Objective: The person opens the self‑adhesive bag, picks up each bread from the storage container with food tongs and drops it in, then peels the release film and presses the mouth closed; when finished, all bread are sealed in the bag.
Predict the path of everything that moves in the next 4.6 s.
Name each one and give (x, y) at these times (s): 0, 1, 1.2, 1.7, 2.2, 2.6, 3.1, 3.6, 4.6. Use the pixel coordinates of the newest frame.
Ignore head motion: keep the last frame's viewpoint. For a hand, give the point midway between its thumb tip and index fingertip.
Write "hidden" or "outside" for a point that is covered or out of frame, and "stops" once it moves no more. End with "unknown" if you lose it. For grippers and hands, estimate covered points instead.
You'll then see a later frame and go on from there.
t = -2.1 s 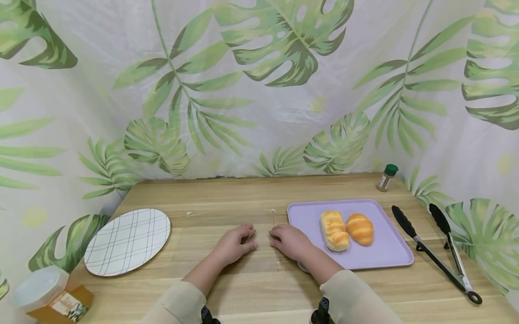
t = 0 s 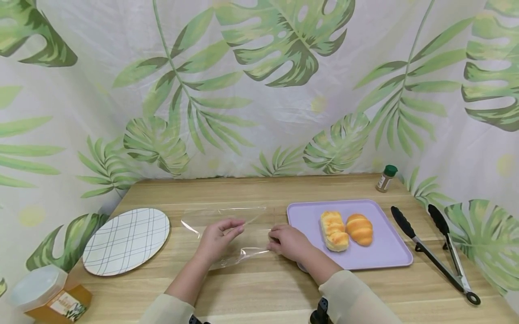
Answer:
black and steel food tongs: (435, 249) (435, 249) (435, 249) (437, 251) (437, 249) (422, 247) (406, 252) (405, 251) (395, 241)
round orange striped bread: (359, 229) (359, 229) (359, 229) (359, 229) (359, 229) (359, 229) (359, 229) (359, 227) (346, 213)
right hand: (260, 241) (352, 215) (390, 218) (425, 239) (426, 243) (414, 244) (396, 249) (394, 249) (384, 239)

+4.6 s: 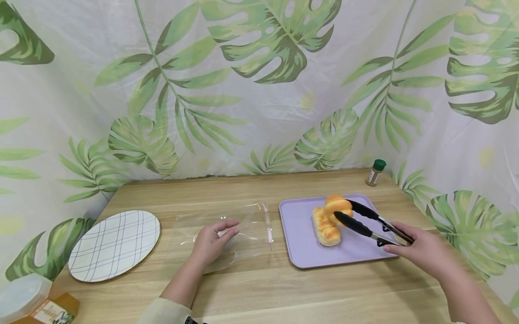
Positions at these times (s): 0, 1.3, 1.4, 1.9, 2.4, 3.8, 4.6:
black and steel food tongs: (384, 234) (296, 239) (294, 239) (291, 240) (285, 243) (279, 243) (322, 239)
round orange striped bread: (337, 209) (254, 238) (253, 239) (249, 241) (242, 252) (237, 251) (238, 253)
left hand: (230, 226) (238, 229) (240, 229) (240, 229) (243, 231) (240, 232) (239, 231)
right hand: (375, 233) (288, 237) (287, 237) (284, 239) (278, 241) (269, 239) (315, 240)

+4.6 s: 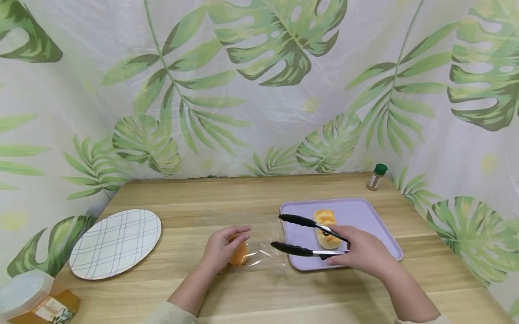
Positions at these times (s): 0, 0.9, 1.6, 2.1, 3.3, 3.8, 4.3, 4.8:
black and steel food tongs: (324, 241) (369, 261) (370, 262) (374, 261) (337, 257) (318, 247) (311, 243) (306, 239)
long ridged yellow bread: (328, 229) (328, 229) (329, 228) (331, 225) (281, 243) (266, 238) (259, 235) (255, 232)
right hand: (317, 242) (360, 259) (360, 261) (364, 260) (328, 256) (309, 245) (302, 243) (297, 238)

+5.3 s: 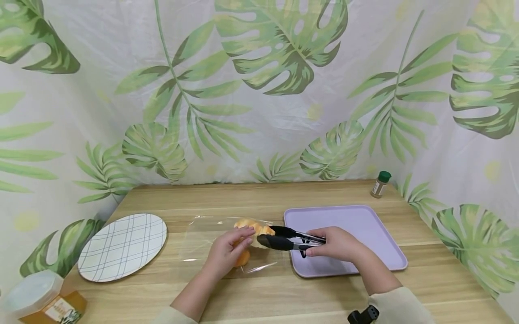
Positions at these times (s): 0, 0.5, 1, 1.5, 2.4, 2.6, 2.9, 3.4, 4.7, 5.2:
clear plastic self-adhesive bag: (230, 248) (226, 248) (224, 248) (224, 249) (225, 250) (224, 251) stops
black and steel food tongs: (303, 242) (298, 243) (296, 247) (298, 246) (297, 239) (295, 241) (293, 242) (293, 243) (421, 252) (430, 256)
long ridged yellow bread: (254, 233) (248, 234) (247, 234) (247, 236) (244, 233) (243, 235) (242, 235) (240, 237) stops
right hand: (295, 242) (290, 242) (288, 245) (290, 244) (289, 237) (286, 237) (285, 239) (286, 241) (410, 247) (421, 252)

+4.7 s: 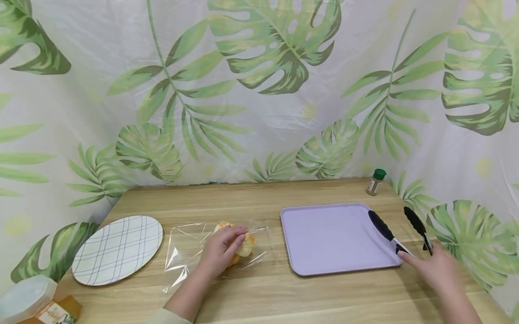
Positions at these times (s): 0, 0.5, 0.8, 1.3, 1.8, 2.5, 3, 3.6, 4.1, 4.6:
clear plastic self-adhesive bag: (217, 252) (217, 252) (217, 253) (217, 252) (217, 253) (217, 253) (218, 253) (229, 260) (247, 272) (256, 273)
black and steel food tongs: (416, 248) (425, 252) stops
round orange striped bread: (234, 259) (234, 259) (234, 259) (234, 259) (234, 259) (234, 259) (234, 259) (237, 265) (254, 271) (263, 278)
long ridged yellow bread: (236, 238) (236, 238) (236, 238) (236, 238) (236, 238) (236, 238) (236, 238) (242, 240) (243, 248) (247, 259)
left hand: (237, 233) (237, 233) (237, 233) (237, 233) (237, 233) (237, 233) (238, 234) (233, 228) (226, 224) (233, 228)
right hand: (405, 243) (415, 248) (416, 249) (395, 232) (289, 251) (252, 256) (248, 252) (258, 236) (268, 229) (272, 233)

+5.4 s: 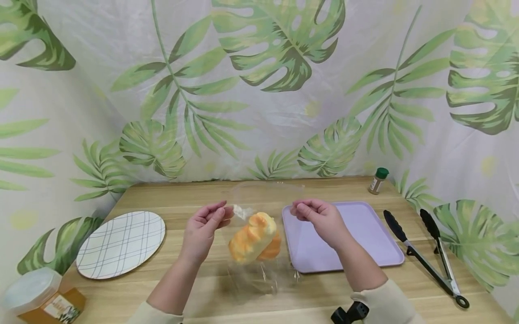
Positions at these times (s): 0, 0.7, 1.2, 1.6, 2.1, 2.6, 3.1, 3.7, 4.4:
clear plastic self-adhesive bag: (259, 241) (257, 220) (255, 226) (255, 225) (256, 226) (257, 227) (258, 228) stops
round orange striped bread: (269, 246) (268, 236) (264, 251) (262, 251) (263, 254) (264, 255) stops
long ridged yellow bread: (252, 238) (252, 223) (249, 234) (249, 231) (251, 235) (251, 237) (253, 238) (253, 243) (252, 242)
left hand: (218, 207) (208, 196) (202, 197) (205, 195) (204, 196) (207, 194) (215, 195) (222, 199) (226, 203)
right hand: (285, 207) (288, 196) (284, 198) (284, 196) (288, 198) (289, 198) (269, 192) (222, 198) (225, 199)

